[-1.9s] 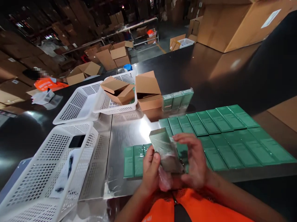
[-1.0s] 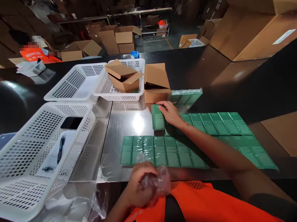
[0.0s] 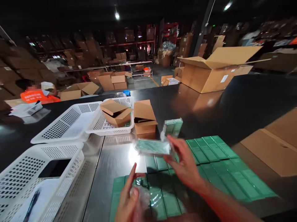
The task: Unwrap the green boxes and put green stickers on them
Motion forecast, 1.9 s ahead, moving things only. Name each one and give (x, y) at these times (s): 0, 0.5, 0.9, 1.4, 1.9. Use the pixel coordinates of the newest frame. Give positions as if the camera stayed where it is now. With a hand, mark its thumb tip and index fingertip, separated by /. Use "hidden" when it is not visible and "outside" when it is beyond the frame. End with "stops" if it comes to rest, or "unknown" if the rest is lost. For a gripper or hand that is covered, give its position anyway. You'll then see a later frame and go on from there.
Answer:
green box: (152, 147) (151, 171) (161, 177) (141, 151) (141, 159)
crumpled clear plastic wrap: (141, 200) (152, 205) (162, 209) outside outside
right hand: (164, 157)/(165, 137) (163, 203)/(168, 193) (162, 172)/(160, 155) (142, 142)/(139, 138) (140, 150)/(139, 147)

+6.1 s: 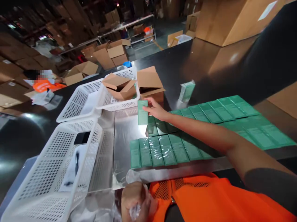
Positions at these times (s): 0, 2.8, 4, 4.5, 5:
green box: (142, 112) (142, 128) stops
green box: (187, 92) (128, 119) hidden hidden hidden
crumpled clear plastic wrap: (138, 200) outside hidden (135, 137) (133, 138)
left hand: (148, 195)/(143, 210) (103, 212)/(105, 208) unknown
right hand: (142, 108)/(141, 101) (129, 111)/(126, 108) (133, 135)/(132, 139) (136, 119)/(138, 123) (142, 149)/(137, 141)

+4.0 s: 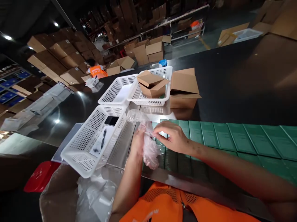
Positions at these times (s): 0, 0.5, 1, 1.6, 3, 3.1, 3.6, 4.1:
crumpled clear plastic wrap: hidden (156, 135) (154, 135) (162, 111) (183, 117) (180, 117) (157, 117) (138, 134)
right hand: (155, 132)/(154, 136) (163, 119)/(163, 123) (161, 149)/(158, 139) (161, 116)/(174, 124) (192, 112)/(205, 126) (188, 112)/(204, 127) (165, 132)/(184, 139) (144, 125)/(156, 139)

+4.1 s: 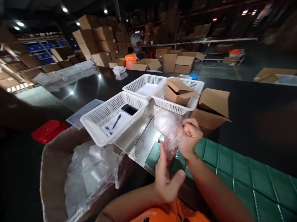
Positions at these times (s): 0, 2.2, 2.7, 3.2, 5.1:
green box: (153, 156) (153, 156) (158, 150) (159, 149) (164, 156)
left hand: (182, 171)/(162, 140) (140, 156)/(134, 142) (162, 147)/(159, 133) (165, 139)/(163, 130) (185, 160)/(187, 144)
right hand: (178, 121)/(186, 137) (218, 121)/(213, 116) unknown

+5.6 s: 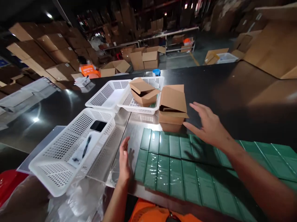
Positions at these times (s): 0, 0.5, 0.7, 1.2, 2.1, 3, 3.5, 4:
small cardboard box with lid: (173, 105) (182, 97) (189, 99) (183, 97) (179, 99) (181, 62) (93, 107) (80, 119)
small cardboard box with folded flaps: (144, 93) (144, 93) (144, 93) (144, 93) (145, 89) (125, 69) (61, 128) (62, 144)
left hand: (123, 150)/(125, 138) (127, 167)/(125, 156) (128, 167)/(127, 157) (128, 168)/(126, 158) (148, 96)/(141, 92) (115, 85)/(114, 77) (41, 150)/(39, 139) (89, 167)/(79, 167)
right hand: (184, 121)/(188, 102) (207, 82)/(203, 80) (213, 79)/(212, 80) (205, 80)/(207, 80) (231, 128)/(244, 113) (198, 61)/(201, 57) (95, 100)/(87, 102) (132, 118)/(126, 112)

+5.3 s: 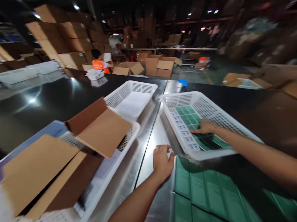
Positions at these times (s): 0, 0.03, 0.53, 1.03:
white perforated plastic basket: (204, 123) (203, 124) (194, 124) (194, 124)
right hand: (188, 126)/(199, 124) (187, 126)/(199, 124) (183, 132)/(189, 118) (186, 121)/(187, 116)

